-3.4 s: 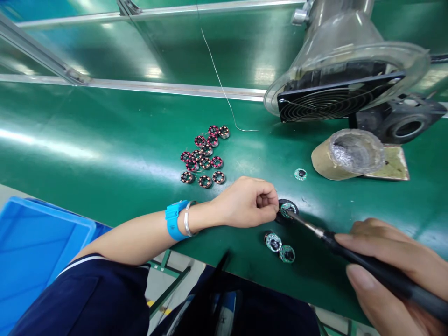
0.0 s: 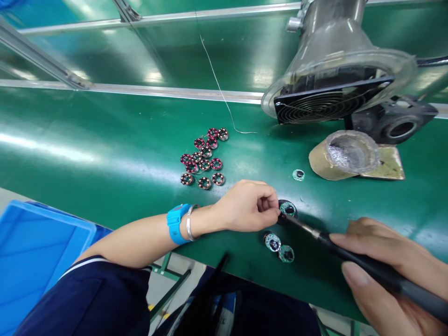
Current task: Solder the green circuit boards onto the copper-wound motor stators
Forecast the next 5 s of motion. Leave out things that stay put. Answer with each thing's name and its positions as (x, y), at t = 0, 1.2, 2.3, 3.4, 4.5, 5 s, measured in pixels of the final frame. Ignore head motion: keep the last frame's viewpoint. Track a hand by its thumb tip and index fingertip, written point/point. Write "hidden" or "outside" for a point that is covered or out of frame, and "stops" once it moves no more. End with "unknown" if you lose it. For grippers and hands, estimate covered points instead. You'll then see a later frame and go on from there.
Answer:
soldering iron: (367, 264) (367, 265) (331, 242) hidden (366, 285) (369, 283)
solder wire: (218, 87) (218, 87) (218, 87) (240, 64) (218, 104) (218, 104)
left hand: (276, 213)/(274, 215) (278, 213)/(275, 216) (274, 209)/(278, 213) (262, 180)/(265, 182) (265, 221)/(271, 220) (264, 222)/(269, 220)
right hand: (349, 256)/(336, 247) (347, 255)/(335, 247) (293, 218)/(291, 205) unknown

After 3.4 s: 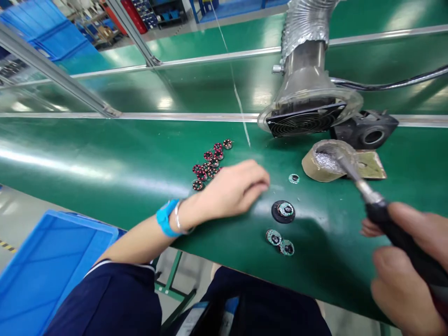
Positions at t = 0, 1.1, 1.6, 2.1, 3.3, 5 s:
soldering iron: hidden (343, 252) (344, 250) hidden (316, 223) (342, 257)
solder wire: (239, 103) (225, 125) (223, 125) (217, 118) stops
left hand: (261, 181)/(263, 183) (265, 216)/(271, 215) (264, 216)/(269, 215) (259, 208)/(262, 203) (278, 209)/(277, 209) (273, 206)/(274, 208)

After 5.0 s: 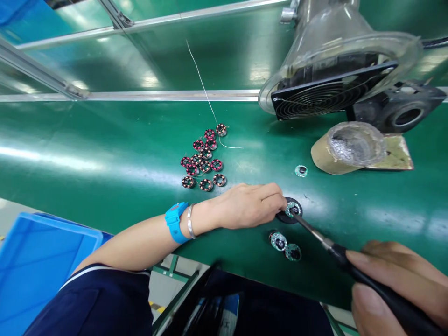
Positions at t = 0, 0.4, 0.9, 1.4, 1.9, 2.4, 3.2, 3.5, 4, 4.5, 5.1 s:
soldering iron: (371, 281) (365, 279) (372, 279) (388, 267) (353, 235) (339, 249) (342, 235) (342, 234) (349, 248) (336, 252) (384, 265)
left hand: (277, 207)/(278, 207) (277, 208)/(280, 208) (276, 208)/(279, 208) (276, 208)/(278, 208) (278, 214)/(282, 211) (283, 218)/(281, 218) (279, 210)/(280, 209) (276, 214)/(277, 215) (288, 219)/(286, 218) (281, 217)/(282, 220) (275, 219)/(279, 223)
right hand: (351, 277)/(338, 256) (342, 269)/(329, 251) (350, 276)/(340, 253) (373, 259)/(369, 243) (307, 215)/(310, 202) (304, 221)/(295, 215) (302, 216)/(302, 200) (302, 216)/(303, 199) (306, 220)/(301, 212) (303, 222)/(292, 213) (363, 258)/(345, 239)

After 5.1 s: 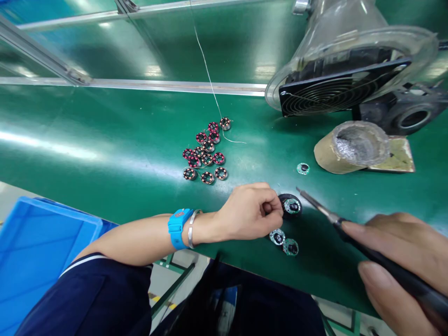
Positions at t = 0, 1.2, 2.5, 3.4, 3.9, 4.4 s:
soldering iron: (382, 259) (378, 270) (353, 230) (336, 225) (341, 225) (338, 233)
green circuit board with stator: (292, 206) (292, 207) (306, 208) (291, 207) (291, 205) (263, 222)
left hand: (274, 214)/(278, 218) (275, 212)/(278, 217) (291, 213)/(293, 203) (282, 208)/(287, 201) (287, 212)/(294, 212) (259, 226)/(265, 226)
right hand: (360, 253)/(345, 232) (364, 269)/(347, 246) (309, 217)/(312, 199) (291, 210)/(294, 195) (296, 214)/(301, 190) (301, 212)/(300, 199)

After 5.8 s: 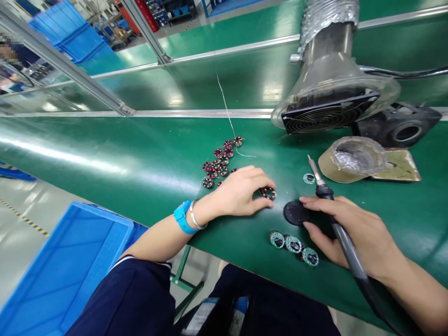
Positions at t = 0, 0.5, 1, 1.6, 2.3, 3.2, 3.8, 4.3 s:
soldering iron: (339, 231) (343, 233) (328, 229) (329, 226) (437, 228) (368, 235) (335, 235) (339, 230)
copper-wound stator: (268, 193) (296, 210) (297, 209) (300, 212) (298, 211) (298, 211) hidden hidden
round green circuit board: (309, 178) (309, 178) (309, 178) (309, 178) (310, 178) (321, 203) (295, 209) (297, 210)
left hand: (277, 205)/(275, 191) (303, 231)/(298, 206) (290, 206)/(291, 210) (297, 213)/(296, 219) (310, 187)/(310, 175) (290, 212)/(311, 203) (280, 201)/(286, 204) (288, 208)/(291, 210)
right hand: (310, 221)/(305, 204) (312, 222)/(308, 206) (294, 218)/(299, 202) (301, 217)/(300, 202) (364, 198)/(378, 181) (321, 212)/(328, 199) (303, 217)/(300, 205) (303, 218)/(300, 195)

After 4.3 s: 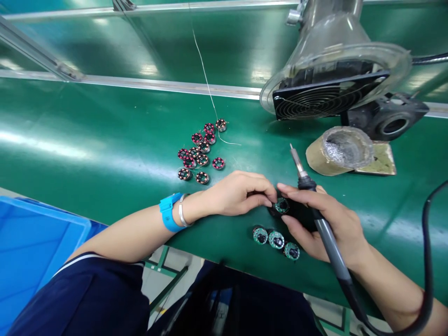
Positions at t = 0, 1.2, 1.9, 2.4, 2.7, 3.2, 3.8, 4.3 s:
soldering iron: (323, 230) hidden (357, 273) (356, 273) (356, 272) (375, 257) (322, 232) (323, 231)
left hand: (272, 203)/(275, 206) (267, 204)/(269, 208) (268, 204)/(265, 205) (269, 205)/(263, 206) (270, 205)/(263, 206) (269, 205)/(263, 206) (269, 208)/(266, 207) (273, 208)/(272, 213)

